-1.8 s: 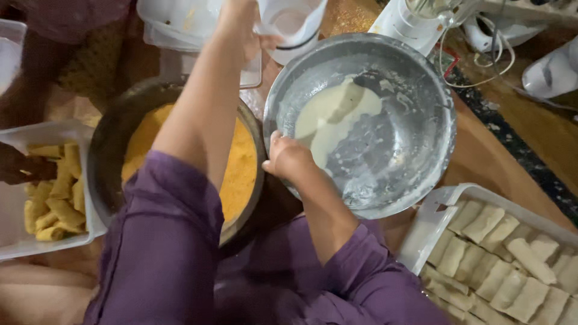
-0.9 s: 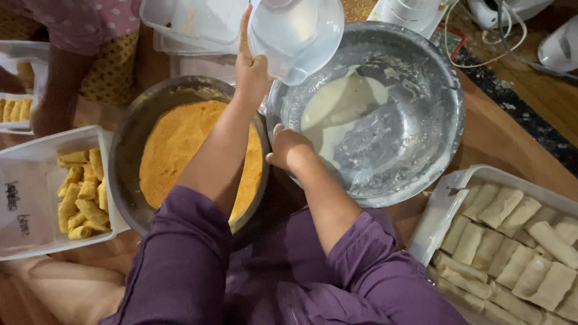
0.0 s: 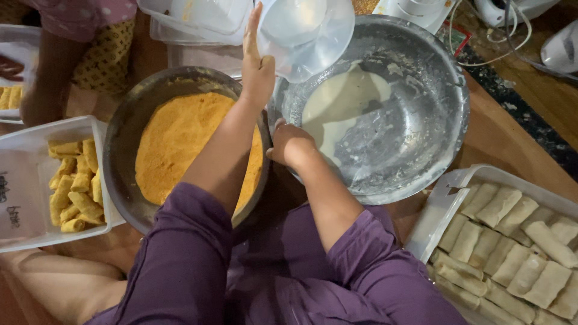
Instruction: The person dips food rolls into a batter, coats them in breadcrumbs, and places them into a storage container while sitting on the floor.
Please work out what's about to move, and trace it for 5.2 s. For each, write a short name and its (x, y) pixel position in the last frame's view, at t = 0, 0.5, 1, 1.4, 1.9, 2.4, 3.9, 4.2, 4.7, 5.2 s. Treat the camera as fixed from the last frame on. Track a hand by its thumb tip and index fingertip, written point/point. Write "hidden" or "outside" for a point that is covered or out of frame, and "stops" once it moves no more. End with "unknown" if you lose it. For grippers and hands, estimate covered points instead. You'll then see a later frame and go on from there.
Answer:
clear plastic measuring jug: (304, 34) (309, 37) (309, 37) (309, 38) (304, 34) (281, 17) hidden hidden hidden hidden
left hand: (265, 62)/(259, 11) (268, 65)/(265, 18) (268, 63)/(264, 20) (270, 65)/(265, 22) (267, 60)/(254, 9) (260, 2)/(254, 0) (206, 209)/(199, 203) (207, 207)/(200, 201) (144, 217)/(140, 210) (142, 318)/outside
right hand: (271, 150)/(283, 119) (269, 152)/(283, 120) (270, 153)/(283, 129) (271, 153)/(282, 130) (271, 153)/(283, 128) (271, 152)/(285, 128) (311, 118)/(324, 96) (328, 160)/(320, 142) (369, 117)/(378, 110) (251, 158)/(246, 148)

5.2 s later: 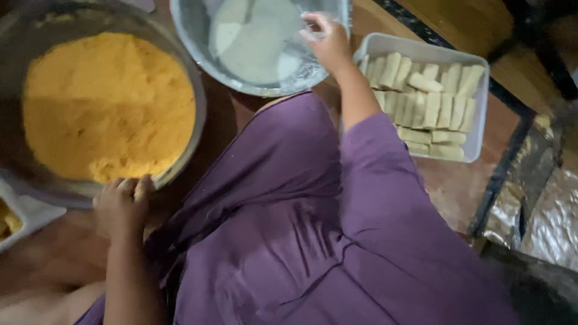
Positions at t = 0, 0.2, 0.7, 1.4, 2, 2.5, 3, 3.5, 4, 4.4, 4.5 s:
bunch of pale uncoated rolls: hidden hidden (488, 167) (492, 167) (489, 165) outside (432, 58) (414, 30) stops
left hand: (148, 175)/(143, 185) (166, 152)/(155, 170) (251, 114)/(227, 118) (245, 118)/(229, 120) (248, 115)/(235, 118) (249, 111)/(237, 114) (246, 111)/(231, 118) (246, 106)/(231, 116) stops
right hand: (310, 36)/(309, 20) (444, 43)/(441, 38) (516, 160)/(512, 169) (510, 159)/(509, 160) (506, 157)/(507, 158) outside (440, 67)/(456, 38) (571, 144)/outside (471, 138)/(479, 135) (477, 185)/(486, 186) (476, 181)/(485, 180)

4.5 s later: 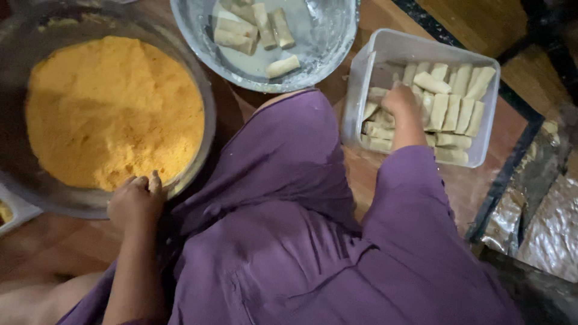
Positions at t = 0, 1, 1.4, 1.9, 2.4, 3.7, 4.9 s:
bunch of pale uncoated rolls: (381, 107) (373, 109) (382, 98) (307, 21) (277, 22) hidden hidden
food roll: hidden hidden hidden hidden (220, 31) (177, 104) (180, 153)
left hand: (157, 173)/(147, 191) (157, 177)/(150, 190) (159, 179)/(152, 190) (157, 178)/(152, 192) (162, 180)/(151, 193) (163, 129)/(157, 129) (170, 111)/(169, 119)
right hand: (385, 98)/(392, 92) (353, 120)/(370, 99) (374, 99)/(377, 83) (303, 0)/outside (229, 48)/(229, 37) (184, 100)/(166, 93) outside

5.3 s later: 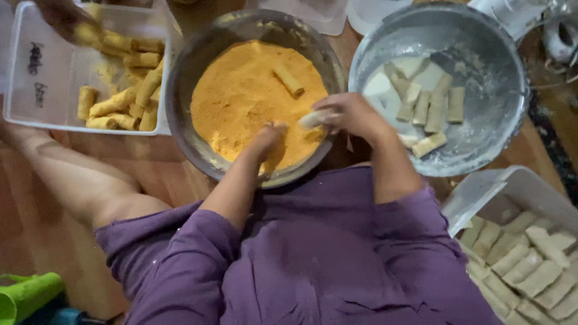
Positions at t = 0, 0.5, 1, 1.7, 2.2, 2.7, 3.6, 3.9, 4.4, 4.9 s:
food roll: (318, 118) (298, 129) (288, 149) (303, 78) stops
food roll: hidden hidden (376, 101) (395, 60) (289, 119) (282, 130) (255, 75) stops
food roll: (397, 79) (397, 79) (397, 79) (395, 77) (393, 75) (385, 92) (309, 120) (296, 126) (300, 139) (282, 94)
food roll: (422, 107) (422, 107) (422, 107) (422, 107) (422, 107) (422, 107) (422, 107) (419, 107) (408, 100) (416, 92)
left hand: (283, 117)/(274, 119) (301, 132)/(288, 115) (298, 134)/(293, 121) (293, 140)/(282, 135) (301, 128)/(292, 123) (289, 117)/(296, 113) (288, 148)/(286, 131) (295, 138)/(287, 129) (290, 114)/(298, 112) (276, 101)/(280, 100)
right hand: (328, 118)/(318, 102) (401, 98)/(416, 87) (381, 106)/(383, 97) (386, 77)/(406, 47) (396, 72)/(403, 63) (381, 100)/(391, 88) (325, 114)/(315, 107) (414, 87)/(420, 87) (403, 99)/(418, 95) (418, 76)/(417, 78)

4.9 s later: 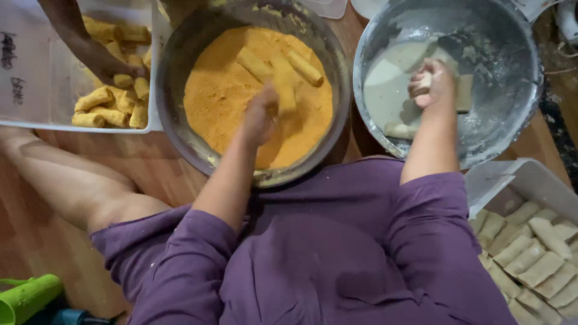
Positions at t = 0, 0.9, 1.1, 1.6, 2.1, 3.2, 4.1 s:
food roll: (285, 85) (271, 63) stops
food roll: (424, 81) (302, 129) (295, 131) (300, 102) (295, 81) stops
food roll: hidden (430, 99) (407, 97) (407, 87) (314, 122) (287, 155) (295, 130)
food roll: (399, 131) (399, 131) (399, 131) (399, 131) (399, 131) (375, 110) (424, 42)
left hand: (279, 93)/(283, 91) (302, 117)/(293, 110) (284, 107)/(279, 108) (302, 115)/(299, 114) (290, 110)/(288, 126) (312, 136)/(294, 117) (295, 142)/(295, 129)
right hand: (428, 64)/(426, 66) (429, 99)/(437, 99) (406, 103)/(420, 91) (412, 73)/(413, 70) (322, 120)/(310, 110) (370, 108)/(371, 107) (410, 66)/(432, 32)

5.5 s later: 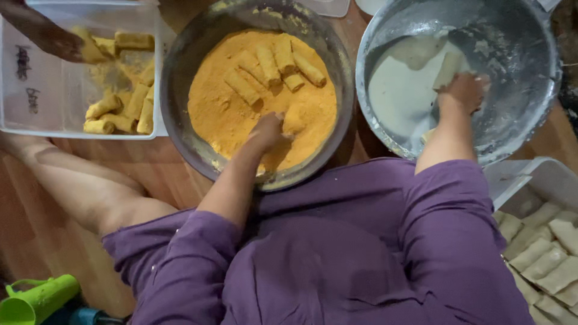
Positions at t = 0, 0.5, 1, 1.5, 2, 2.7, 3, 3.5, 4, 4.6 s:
food roll: (291, 125) (289, 129) (298, 127) (292, 121) (231, 63) stops
food roll: (448, 70) (426, 62) (421, 54) (405, 62) (429, 63) (308, 134) (302, 119) (301, 126) (270, 104) (238, 62)
food roll: (478, 91) (478, 91) (478, 91) (478, 91) (478, 91) (478, 91) (478, 91) (442, 89) (413, 78) (320, 102)
left hand: (297, 136)/(290, 116) (284, 105)/(288, 112) (290, 140)/(294, 128) (299, 135)/(283, 125) (291, 106)/(280, 94) (283, 127)/(277, 132) (309, 129)/(285, 116) (292, 102)/(292, 96) (280, 96)/(275, 101) (296, 117)/(295, 117)
right hand: (437, 87)/(461, 80) (423, 70)/(434, 63) (411, 68)/(426, 59) (411, 75)/(417, 60) (448, 45)/(432, 49) (320, 117)/(311, 107) (428, 59)/(434, 50) (438, 87)/(453, 74) (412, 71)/(415, 68) (330, 106)/(320, 91)

